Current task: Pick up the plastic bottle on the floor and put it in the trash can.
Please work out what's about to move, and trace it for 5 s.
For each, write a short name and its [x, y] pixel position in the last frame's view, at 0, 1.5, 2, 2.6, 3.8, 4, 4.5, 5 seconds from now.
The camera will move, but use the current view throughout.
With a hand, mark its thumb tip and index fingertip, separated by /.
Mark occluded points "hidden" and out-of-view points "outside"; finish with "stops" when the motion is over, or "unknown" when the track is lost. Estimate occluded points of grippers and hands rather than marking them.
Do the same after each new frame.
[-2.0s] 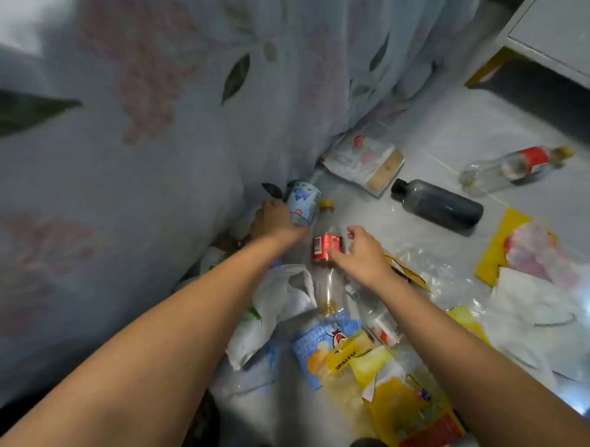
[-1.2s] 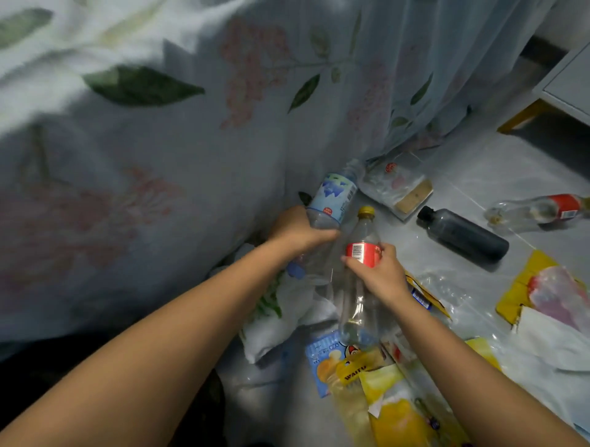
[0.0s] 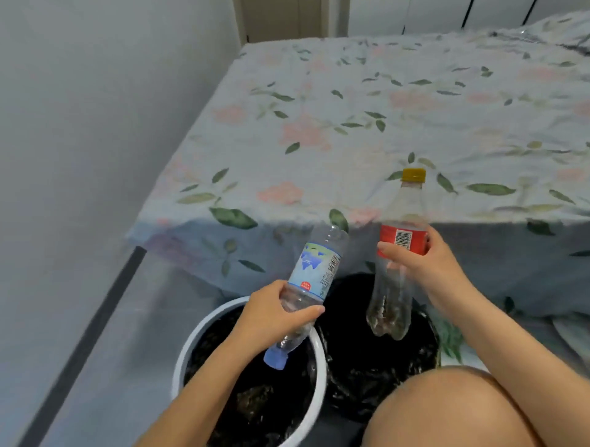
clear bottle with light blue label: [309, 288] [252, 372] [251, 360] [247, 367] [244, 353] stops
red-label bottle with yellow cap: [399, 258] [269, 293] [264, 297] [268, 305] [275, 347] [269, 348] [274, 331] [274, 331]
left hand: [323, 311]/[304, 295] [248, 377]/[235, 362] [252, 387]/[237, 370] [240, 352]/[226, 339] [229, 399]/[225, 391] outside/[239, 443] unknown
right hand: [379, 248]/[398, 223] [246, 299]/[270, 265] [240, 300]/[265, 268] [246, 310]/[269, 279] [266, 358]/[290, 337] [276, 357]/[290, 351] unknown

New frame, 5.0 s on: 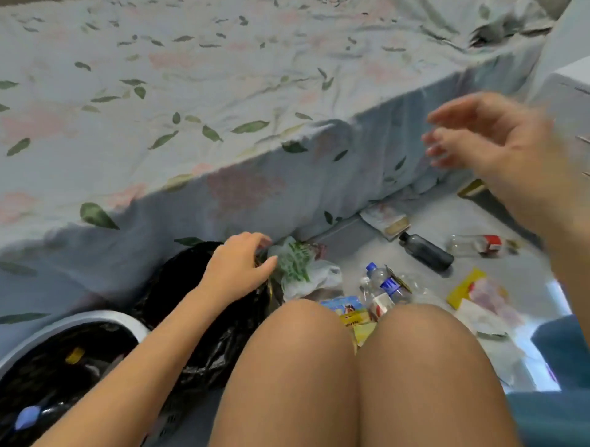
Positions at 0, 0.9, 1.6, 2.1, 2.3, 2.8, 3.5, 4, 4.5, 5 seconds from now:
clear bottle with white cap: [380, 304] [380, 304] [377, 280] [373, 252] [361, 233] [250, 226] outside [80, 420] [93, 424] [85, 433]
small bottle with dark blue label and cap: [389, 286] [389, 286] [401, 273] [391, 262] [380, 241] [300, 195] outside [56, 332] [36, 341] [55, 347]
left hand: [279, 257]/[272, 244] [379, 276]/[362, 279] [366, 250]/[362, 255] [364, 217]/[360, 225] [352, 199]/[350, 207] [251, 186]/[245, 181] outside [73, 374]/[63, 382] [99, 387]/[78, 392] [61, 383]/[56, 381]
right hand: [427, 138]/[426, 126] [390, 287]/[396, 282] [394, 275]/[410, 269] [380, 270]/[393, 264] [368, 251]/[383, 239] [289, 197]/[296, 187] outside [44, 352]/[57, 305] [18, 364]/[38, 313] [33, 366]/[56, 321]

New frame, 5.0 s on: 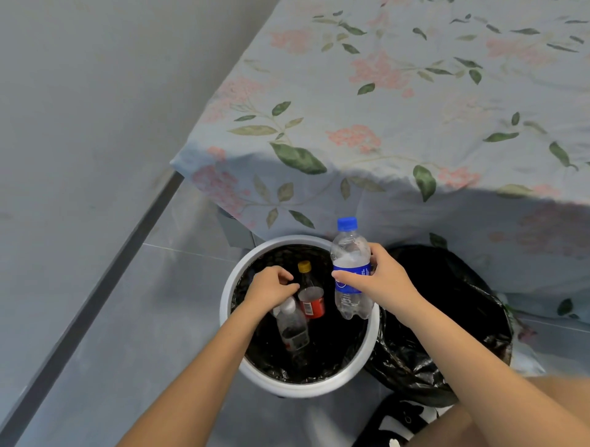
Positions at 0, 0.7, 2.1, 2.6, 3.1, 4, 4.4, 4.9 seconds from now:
small bottle with dark blue label and cap: [351, 271] [311, 309] hidden hidden hidden hidden hidden hidden
left hand: [298, 283]/[292, 278] [275, 278]/[277, 277] outside outside outside outside outside outside
right hand: [332, 273]/[349, 248] [293, 320]/[320, 294] outside outside outside outside outside outside

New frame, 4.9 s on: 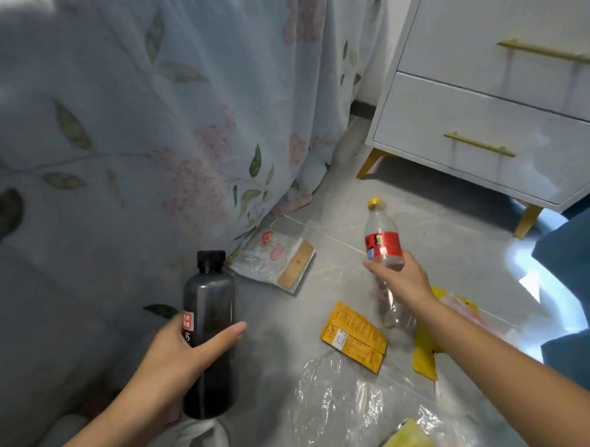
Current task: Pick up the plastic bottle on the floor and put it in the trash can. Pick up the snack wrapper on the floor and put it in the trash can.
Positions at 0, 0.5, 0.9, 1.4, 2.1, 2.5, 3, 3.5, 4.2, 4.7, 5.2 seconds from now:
red-label bottle with yellow cap: [387, 263] [267, 333] hidden hidden hidden hidden hidden hidden hidden hidden hidden
left hand: [243, 330]/[230, 322] outside unknown
right hand: [365, 263]/[384, 255] [196, 360]/[233, 311] unknown

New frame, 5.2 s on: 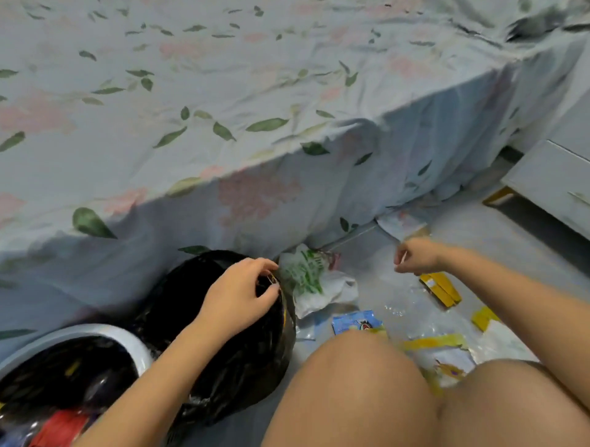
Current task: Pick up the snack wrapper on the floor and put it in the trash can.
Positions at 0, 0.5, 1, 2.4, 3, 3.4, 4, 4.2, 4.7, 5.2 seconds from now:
small yellow snack wrapper with clear plastic: [441, 288] [439, 274] [436, 286] [374, 263] [371, 259] [364, 245] [217, 276] [211, 302] [241, 357] [238, 350]
left hand: [279, 283]/[280, 264] [381, 261]/[381, 255] [383, 269]/[381, 268] [378, 255]/[378, 261] [373, 255]/[369, 255] [364, 240]/[365, 237] [205, 279]/[210, 275] [178, 314]/[177, 310] [220, 316]/[226, 308] [284, 258]/[288, 256]
right hand: [398, 270]/[401, 270] [442, 285]/[444, 280] [429, 289]/[446, 280] [384, 263]/[382, 264] [393, 260]/[378, 265] [362, 241]/[350, 244] [214, 272]/[214, 276] [209, 296]/[211, 299] [232, 338]/[236, 328] [345, 240]/[341, 242]

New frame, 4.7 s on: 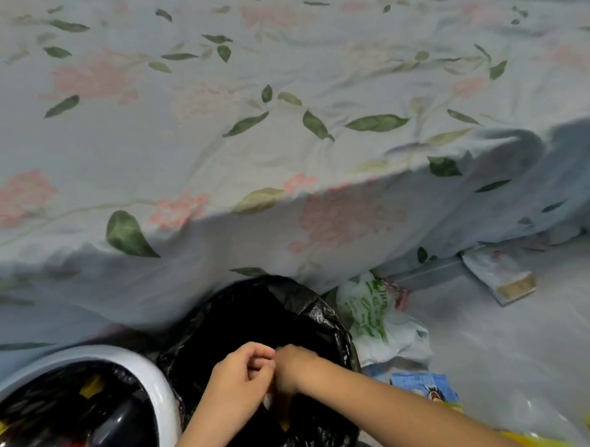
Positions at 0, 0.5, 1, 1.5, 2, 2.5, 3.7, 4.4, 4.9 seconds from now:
white plastic bag with green print: [380, 323] [380, 323] [372, 315] [388, 338] [489, 318] [476, 408] [314, 380] [281, 363] [272, 377]
left hand: [270, 369]/[280, 363] [367, 310]/[374, 310] [402, 316]/[399, 309] [407, 326]/[409, 318] [459, 337]/[442, 307] [447, 364]/[444, 288] [322, 424]/[299, 319] [286, 346]/[265, 337] [269, 347]/[255, 336]
right hand: [274, 385]/[279, 368] [435, 286]/[427, 285] [367, 309]/[375, 271] [381, 313]/[380, 309] [472, 275]/[446, 268] [384, 328]/[371, 326] [309, 338]/[306, 311] [451, 316]/[439, 307] [450, 339]/[438, 328]

